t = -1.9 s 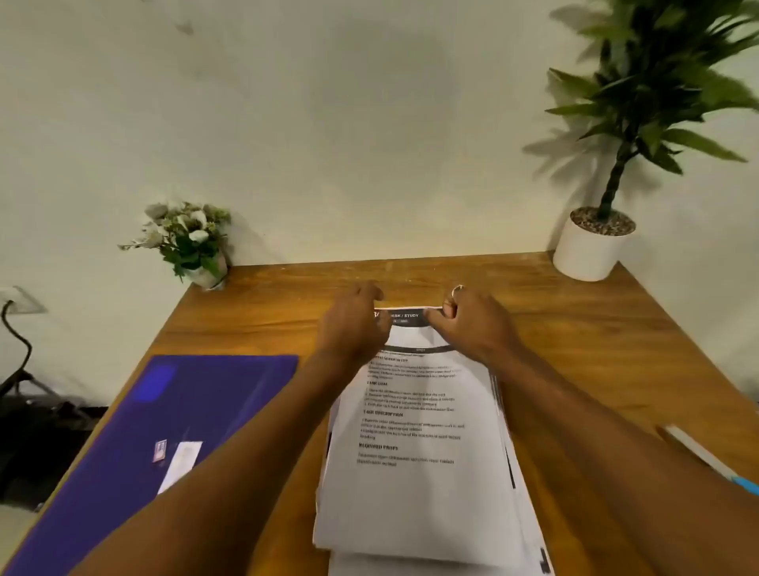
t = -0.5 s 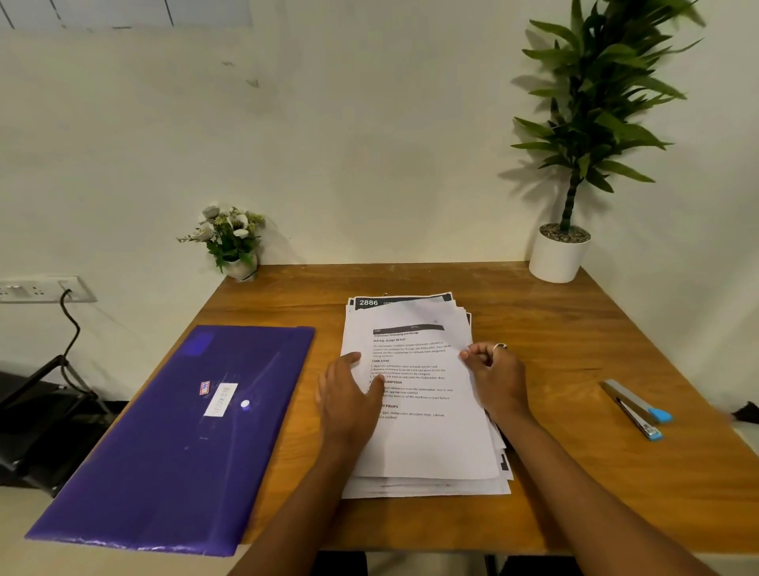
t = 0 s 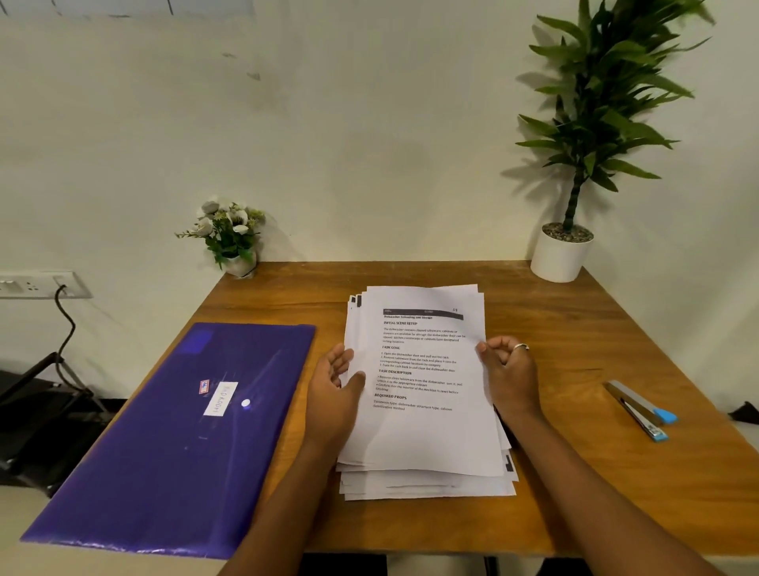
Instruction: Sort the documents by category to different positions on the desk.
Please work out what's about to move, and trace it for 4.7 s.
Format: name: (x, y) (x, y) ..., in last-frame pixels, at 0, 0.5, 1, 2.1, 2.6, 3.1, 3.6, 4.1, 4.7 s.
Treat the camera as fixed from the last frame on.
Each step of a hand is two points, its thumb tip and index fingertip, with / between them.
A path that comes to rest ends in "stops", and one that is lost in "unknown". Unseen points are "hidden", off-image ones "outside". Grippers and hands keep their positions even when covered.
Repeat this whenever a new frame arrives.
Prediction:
printed sheet with dark header stripe: (423, 374) (466, 408) (477, 445) (484, 473) (505, 456) (660, 419) (615, 376) (618, 347) (656, 444)
left hand: (360, 375)/(341, 347) (378, 369)/(373, 358) (396, 393)/(401, 389) (386, 379)/(393, 389) (386, 377)/(393, 392) (405, 395)/(388, 375) stops
right hand: (478, 344)/(484, 346) (507, 364)/(511, 351) (488, 397)/(494, 380) (489, 398)/(490, 395) (524, 388)/(528, 389) (648, 445)/(675, 423) (618, 401)/(646, 391) (611, 375)/(642, 364) (635, 461)/(731, 431)

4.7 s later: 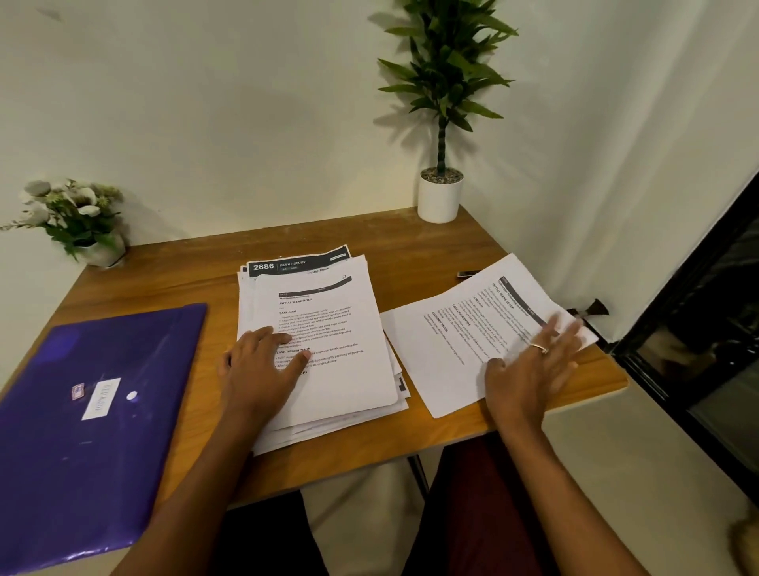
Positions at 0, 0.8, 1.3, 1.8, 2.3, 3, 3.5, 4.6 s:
printed sheet with dark header stripe: (480, 333) (496, 338) (492, 340) (584, 344) stops
printed sheet with dark header stripe: (326, 341) (326, 341) (326, 341) (323, 337) (413, 321) (488, 346) (494, 351) (501, 344)
left hand: (303, 350)/(287, 338) (302, 350)/(286, 337) (304, 350)/(287, 339) (302, 349)/(285, 338) (290, 341)/(276, 331) (295, 348)/(279, 335) (295, 346)/(280, 335) (268, 339)/(256, 325)
right hand: (498, 357)/(555, 316) (406, 369)/(423, 331) (422, 355)/(443, 320) (346, 306)/(363, 287) (458, 307)/(478, 290) (437, 349)/(441, 322) (424, 334)/(454, 308) (352, 314)/(373, 301)

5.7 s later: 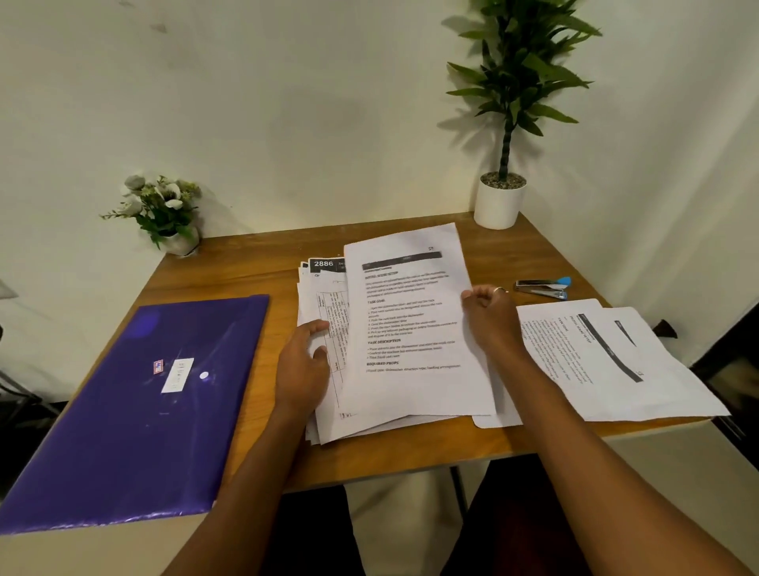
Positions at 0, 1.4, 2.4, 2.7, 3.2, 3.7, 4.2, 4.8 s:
printed sheet with dark header stripe: (409, 321) (577, 366) (561, 363) stops
sheet with printed table: (332, 333) (332, 333) (364, 347) (345, 337) (226, 375) (182, 432) (178, 440) (178, 446)
sheet with printed table: hidden hidden hidden hidden (315, 360) (315, 360) (315, 360) (355, 338)
left hand: (322, 347)/(324, 324) (323, 349)/(325, 323) (306, 346)/(306, 313) (285, 340)/(262, 310) (155, 351)/(169, 354) (201, 370)/(208, 336) (247, 380)/(229, 352) (249, 382)/(230, 353)
right hand: (468, 290)/(466, 291) (504, 367)/(528, 340) (400, 328)/(426, 292) (394, 319)/(404, 296) (323, 297)/(327, 296) (283, 396)/(284, 357) (370, 348)/(397, 320) (414, 318)/(429, 315)

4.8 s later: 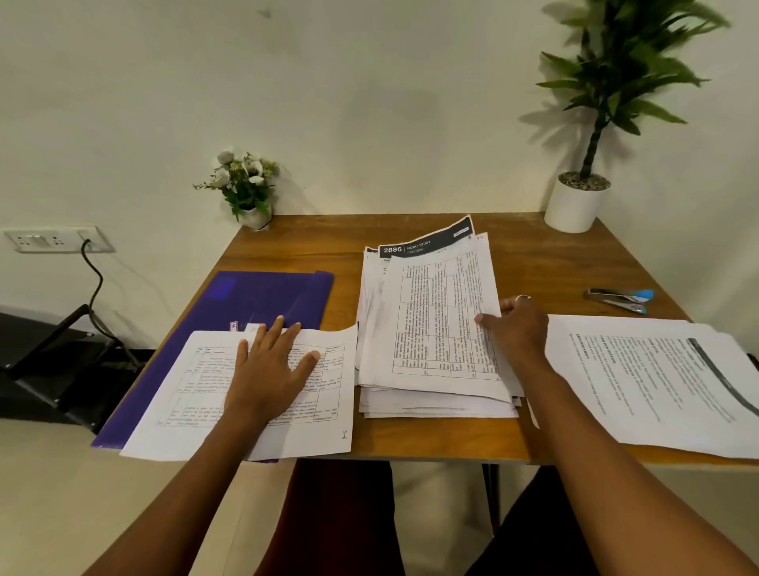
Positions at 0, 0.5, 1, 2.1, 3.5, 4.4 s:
sheet with printed table: (441, 318) (482, 299) (386, 326) (251, 399) (237, 442) (237, 442)
sheet with printed table: hidden (414, 326) (414, 326) (414, 326) (456, 276) (338, 345)
left hand: (313, 352)/(296, 323) (319, 351)/(305, 322) (324, 301)/(327, 303) (333, 351)/(317, 327) (315, 318)/(311, 310) (277, 332)/(295, 319)
right hand: (477, 312)/(492, 311) (511, 273)/(512, 279) (421, 311)/(418, 297) (442, 330)/(489, 302) (503, 269)/(504, 262) (404, 314)/(411, 305)

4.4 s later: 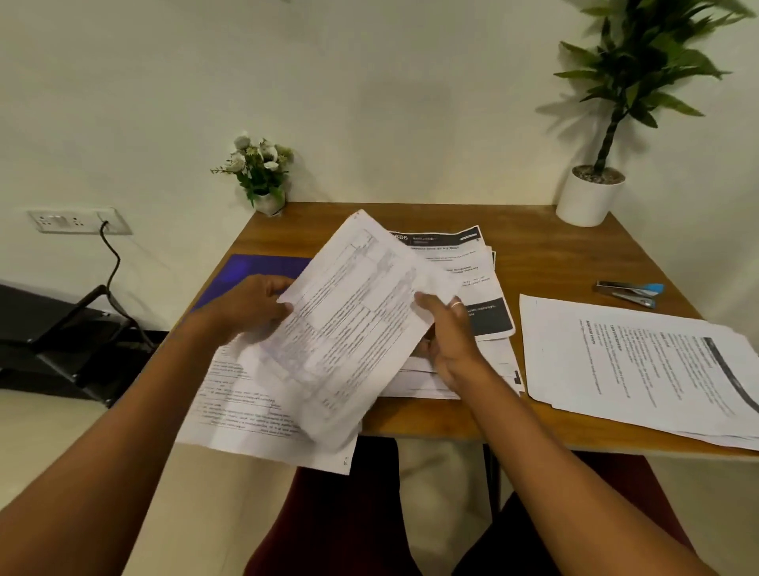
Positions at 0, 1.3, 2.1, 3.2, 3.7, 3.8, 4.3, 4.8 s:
sheet with printed table: (350, 323) (250, 375) (230, 361) stops
sheet with black bands marked 2886: (457, 279) (435, 287) (445, 276) (479, 315) (492, 228) (495, 231) (592, 235) (608, 243)
left hand: (290, 311)/(308, 299) (372, 385)/(339, 323) (394, 312)/(376, 290) (419, 316)/(414, 306) (380, 290)/(387, 287) (395, 303)/(399, 294) (401, 312)/(412, 305) (402, 313)/(414, 307)
right hand: (414, 298)/(421, 290) (469, 307)/(497, 287) (501, 302)/(502, 302) (511, 304)/(503, 305) (507, 261)/(507, 256) (504, 264)/(507, 259) (593, 267)/(600, 260) (582, 265)/(593, 262)

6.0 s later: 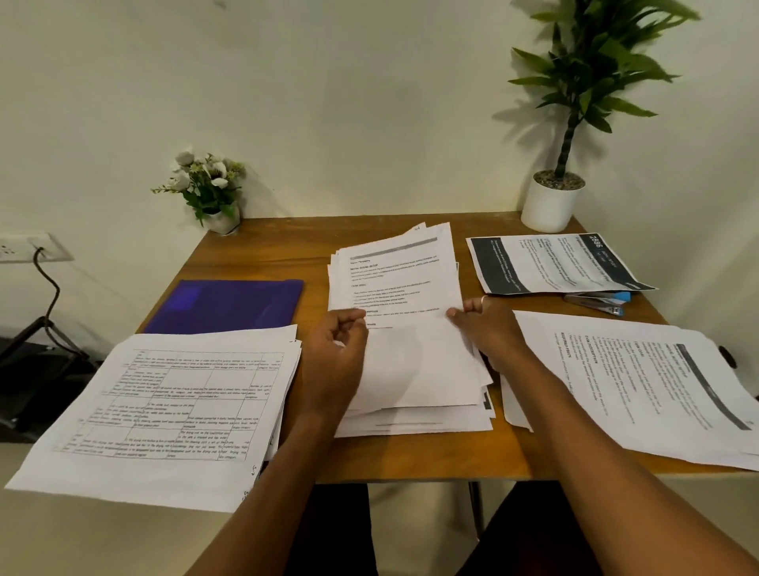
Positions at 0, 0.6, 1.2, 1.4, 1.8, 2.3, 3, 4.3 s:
printed sheet with grey header stripe: (406, 311) (475, 312) (463, 323) (459, 323) (479, 316) (469, 350) (441, 356) (217, 259)
left hand: (358, 323)/(360, 314) (377, 330)/(364, 318) (385, 335)/(378, 322) (363, 330)/(363, 318) (356, 335)/(356, 315) (360, 336)/(357, 315) (362, 334)/(359, 316) unknown
right hand: (447, 307)/(452, 312) (528, 303)/(524, 298) (510, 311)/(504, 305) (510, 301)/(505, 306) (522, 304)/(525, 295) (477, 339)/(489, 316) (484, 325)/(485, 313) (240, 293)/(240, 291)

